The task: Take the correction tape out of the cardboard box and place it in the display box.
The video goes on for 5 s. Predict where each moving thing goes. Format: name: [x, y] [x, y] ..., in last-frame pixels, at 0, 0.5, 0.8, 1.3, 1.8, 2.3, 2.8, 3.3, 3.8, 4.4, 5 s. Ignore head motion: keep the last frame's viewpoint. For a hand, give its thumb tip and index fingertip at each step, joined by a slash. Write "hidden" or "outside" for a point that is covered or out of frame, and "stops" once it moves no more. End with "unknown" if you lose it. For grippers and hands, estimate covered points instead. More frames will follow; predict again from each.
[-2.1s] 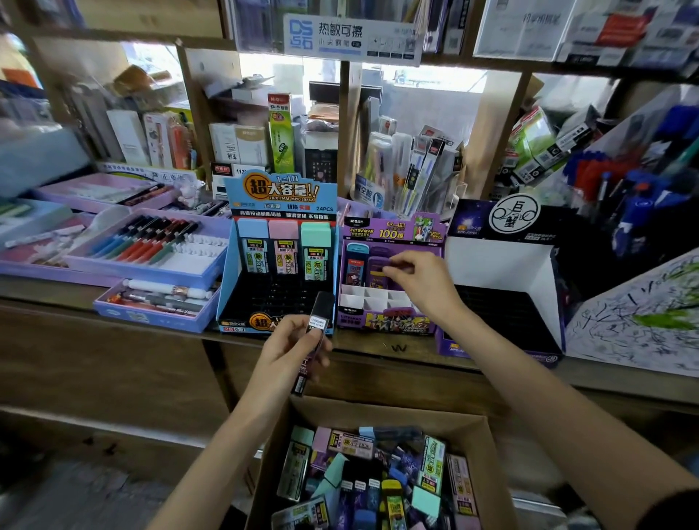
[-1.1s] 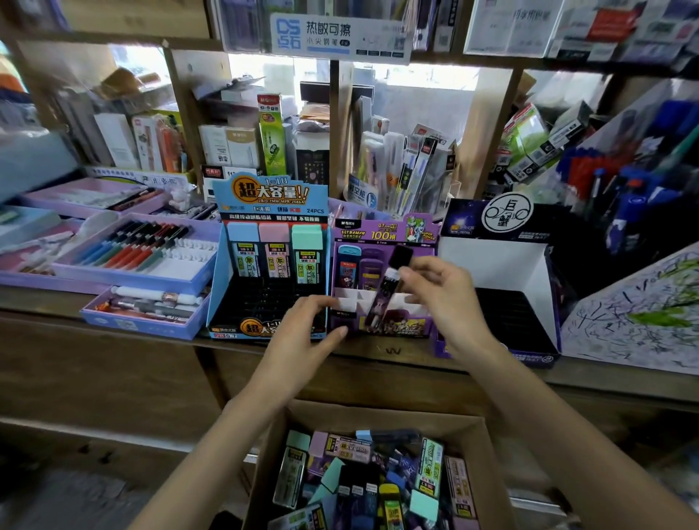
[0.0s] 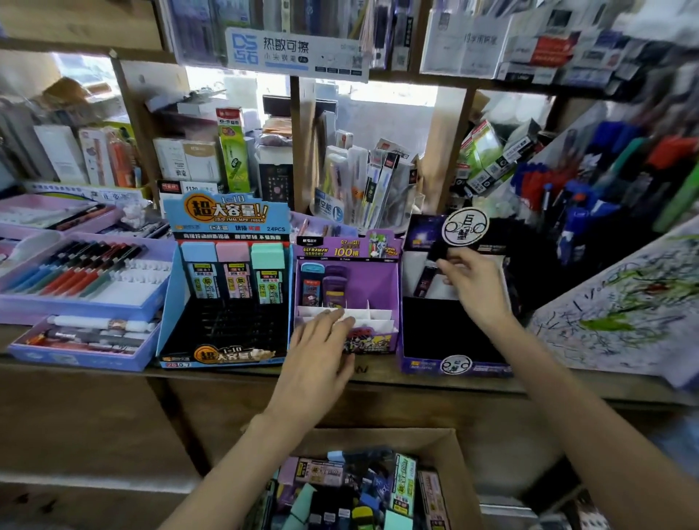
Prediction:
slim black-capped dark case: [429, 270] [408, 275] stops
yellow case: hidden hidden hidden outside outside outside [365, 522] [364, 486] [372, 416] [376, 290] [361, 273]
yellow case: hidden hidden hidden outside outside outside outside outside [347, 450] [299, 358] [288, 353]
blue case with red label: hidden hidden hidden outside outside outside [334, 512] [343, 474] [332, 397] [279, 317] [270, 310]
slim black-capped purple case: hidden hidden hidden hidden [314, 525] [303, 522] [320, 495] [324, 468] [310, 402] [263, 327] [257, 322]
left hand: [352, 351]/[356, 316] [345, 359]/[350, 316] [353, 375]/[360, 350] outside/[298, 512] outside [327, 525]/outside [342, 488]/[340, 495] [365, 483]/[365, 462] [346, 413]/[354, 394] [295, 329]/[301, 314] [285, 326]/[291, 315]
right hand: [439, 263]/[436, 256] [413, 272]/[410, 269] [423, 295]/[424, 289] outside outside [373, 529]/[378, 526] [356, 515]/[351, 510] [360, 475]/[351, 471] [368, 404]/[352, 398] [372, 292]/[374, 285] [365, 275]/[363, 272]

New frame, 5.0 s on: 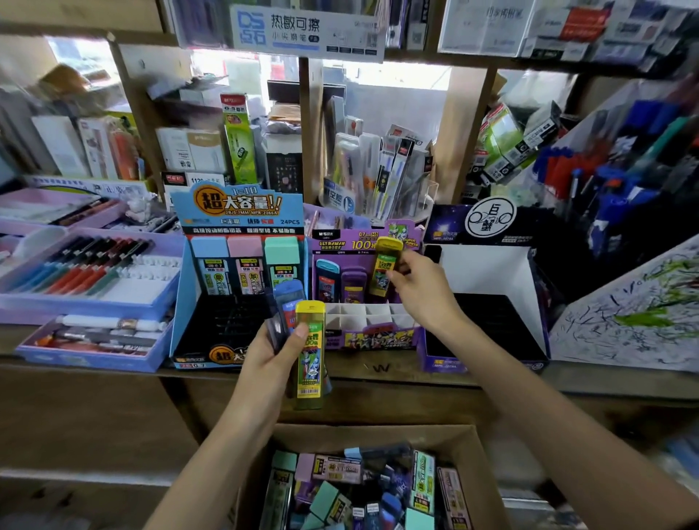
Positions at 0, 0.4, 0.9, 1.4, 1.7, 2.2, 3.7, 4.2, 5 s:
yellow case: [383, 268] [376, 283] [382, 272] stops
yellow case: [310, 353] [320, 351] [347, 349] [382, 349] [426, 333] [447, 281] [378, 287] stops
blue case with red label: [291, 308] [301, 309] [327, 311] [355, 330] [360, 350] [345, 348] [419, 265] [405, 282] [409, 273]
blue case with red label: hidden hidden hidden hidden hidden hidden [327, 356] [331, 360] [379, 345]
slim black-capped purple case: [275, 320] [285, 320] [306, 318] [331, 323] [330, 331] [318, 333] [303, 325] [309, 329] [339, 332]
left hand: [305, 325]/[310, 312] [316, 323]/[320, 311] [342, 318]/[349, 307] [358, 320]/[366, 307] [355, 328]/[362, 318] [342, 326]/[350, 318] [326, 325]/[336, 319] [332, 328]/[342, 320] [362, 330]/[375, 325]
right hand: [385, 269]/[383, 266] [387, 286]/[394, 303] [350, 328]/[352, 328] [390, 331]/[388, 323] [433, 320]/[433, 310] [457, 279]/[463, 271] [420, 247]/[424, 239] [403, 275]/[406, 260] [391, 313]/[394, 311]

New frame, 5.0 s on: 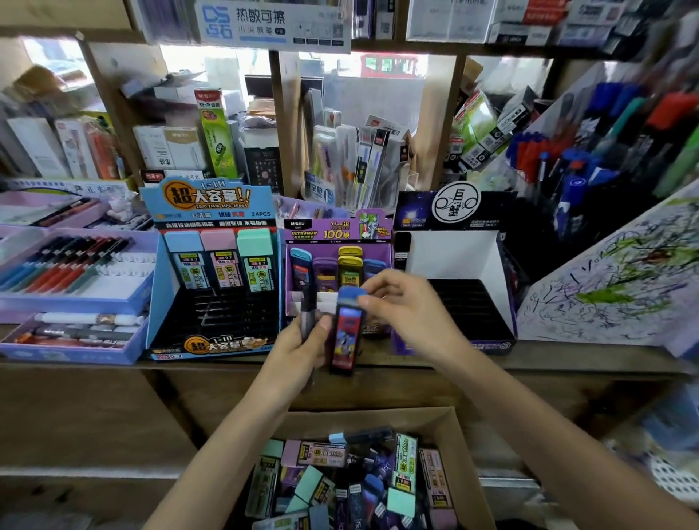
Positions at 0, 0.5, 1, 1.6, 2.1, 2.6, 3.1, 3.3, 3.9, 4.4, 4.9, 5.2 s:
blue case with red label: [346, 330] [377, 270] stops
slim black-capped purple case: [308, 319] [293, 359] [312, 326] [427, 245] [419, 256] stops
slim black-capped clear blue case: hidden hidden hidden hidden hidden hidden hidden hidden hidden hidden [290, 525] [292, 509]
left hand: [329, 317]/[343, 312] [294, 303]/[309, 321] [315, 316]/[325, 315] [362, 307]/[353, 285] [352, 323]/[353, 301] [352, 327]/[348, 298] [329, 469]/[328, 446] outside/[314, 498] outside outside outside outside/[294, 528]
right hand: [357, 299]/[358, 297] [386, 254]/[384, 247] [368, 274]/[363, 265] [432, 228]/[432, 228] [422, 248]/[419, 240] [417, 250]/[423, 262] [421, 421]/[413, 416] [411, 507]/[415, 497] outside/[405, 523] outside/[394, 523] outside outside/[401, 526]

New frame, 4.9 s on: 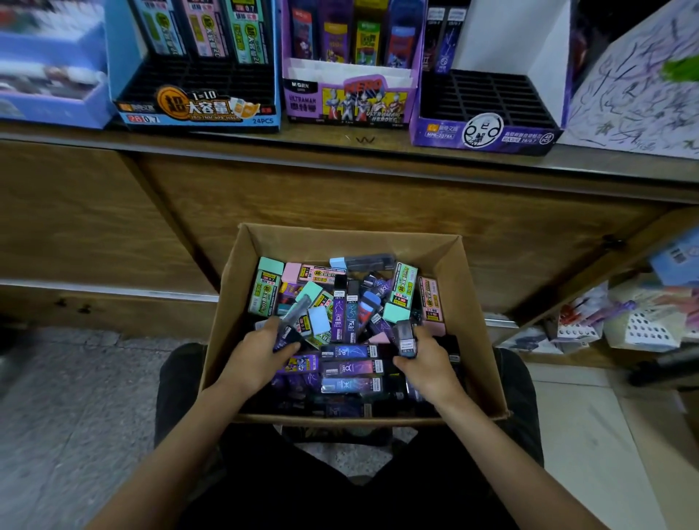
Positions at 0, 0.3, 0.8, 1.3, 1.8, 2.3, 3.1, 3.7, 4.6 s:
slim black-capped dark blue case: [406, 344] [406, 343] [372, 325] [381, 310] [502, 138] outside [471, 34] outside outside
slim black-capped galaxy-print case: hidden hidden [353, 303] [345, 320] [359, 189] [347, 75] [357, 67] [390, 45] outside
slim black-capped clear blue case: [291, 319] [293, 302] [332, 308] [328, 298] [340, 157] [327, 43] [335, 32] [352, 31] [348, 39]
slim black-capped violet case: hidden hidden hidden [325, 367] [332, 236] [320, 123] [330, 110] [334, 116] [331, 118]
left hand: [297, 342]/[282, 331] [304, 319]/[294, 317] [340, 295]/[338, 303] [361, 305]/[349, 292] [377, 169]/[364, 165] [367, 44]/[355, 41] [376, 37]/[367, 38] [399, 41]/[384, 45] [382, 39]/[372, 63]
right hand: [396, 357]/[397, 332] [389, 341]/[395, 324] [359, 305]/[361, 306] [372, 291]/[366, 290] [508, 105]/[492, 116] outside [479, 38]/[484, 54] outside outside

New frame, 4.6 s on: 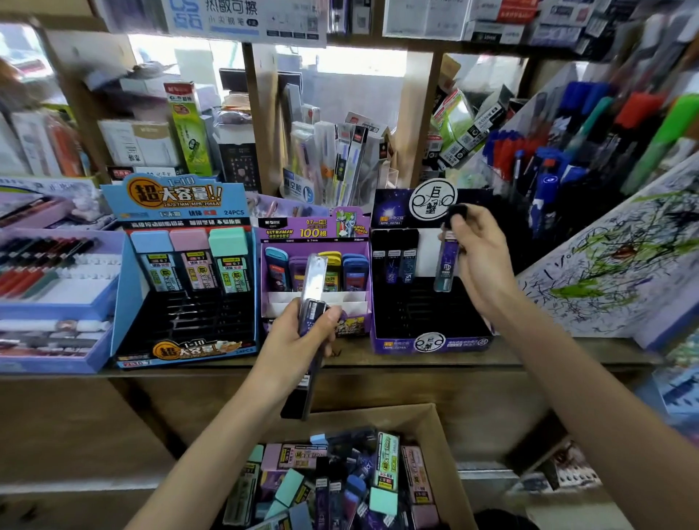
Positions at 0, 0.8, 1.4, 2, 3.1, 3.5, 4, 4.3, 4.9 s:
slim black-capped galaxy-print case: [449, 249] [426, 255] [431, 252] stops
slim black-capped teal case: hidden hidden [352, 351] [394, 325] [448, 253] [443, 255] [449, 252] stops
slim black-capped clear blue case: [311, 308] [321, 304] [325, 297] [321, 294] [350, 306] [350, 300] [369, 308] [386, 274] [364, 300]
slim black-capped violet case: [300, 372] [312, 369] [328, 356] [325, 351] [341, 358] [348, 352] [349, 351] [329, 343] [336, 334]
left hand: [337, 307]/[332, 321] [345, 308]/[343, 319] [337, 292]/[359, 299] [334, 290]/[351, 291] [353, 309]/[364, 308] [357, 303]/[367, 305] [364, 300]/[380, 318] [335, 296]/[359, 305] [354, 290]/[359, 300]
right hand: [455, 216]/[449, 207] [429, 241]/[428, 236] [380, 307]/[374, 316] [384, 316]/[378, 304] [446, 244]/[445, 246] [445, 241]/[451, 250] [373, 279]/[371, 284] [412, 257]/[413, 257] [393, 329]/[388, 326]

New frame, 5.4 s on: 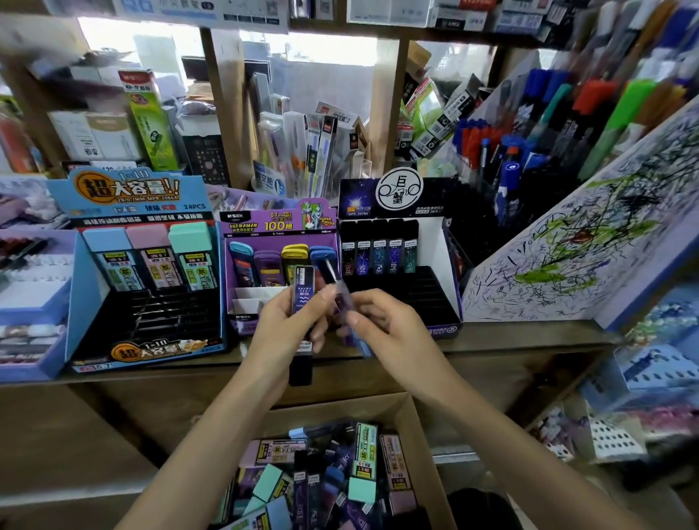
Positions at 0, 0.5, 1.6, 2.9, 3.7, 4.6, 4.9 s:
slim black-capped clear blue case: [345, 307] [370, 317] [427, 246] [414, 241] stops
slim black-capped violet case: [303, 323] [331, 313] [335, 291] [309, 300] [359, 276] [350, 258] [348, 259]
left hand: [332, 290]/[329, 305] [367, 292]/[357, 301] [341, 297]/[323, 297] [297, 318]/[302, 298] [325, 292]/[323, 264] [291, 308]/[299, 302] [293, 308]/[300, 296]
right hand: [346, 313]/[338, 303] [367, 287]/[369, 274] [434, 228]/[431, 220] [350, 269]/[344, 280] [349, 275]/[350, 264] [350, 259]/[353, 257] [349, 258]/[362, 269]

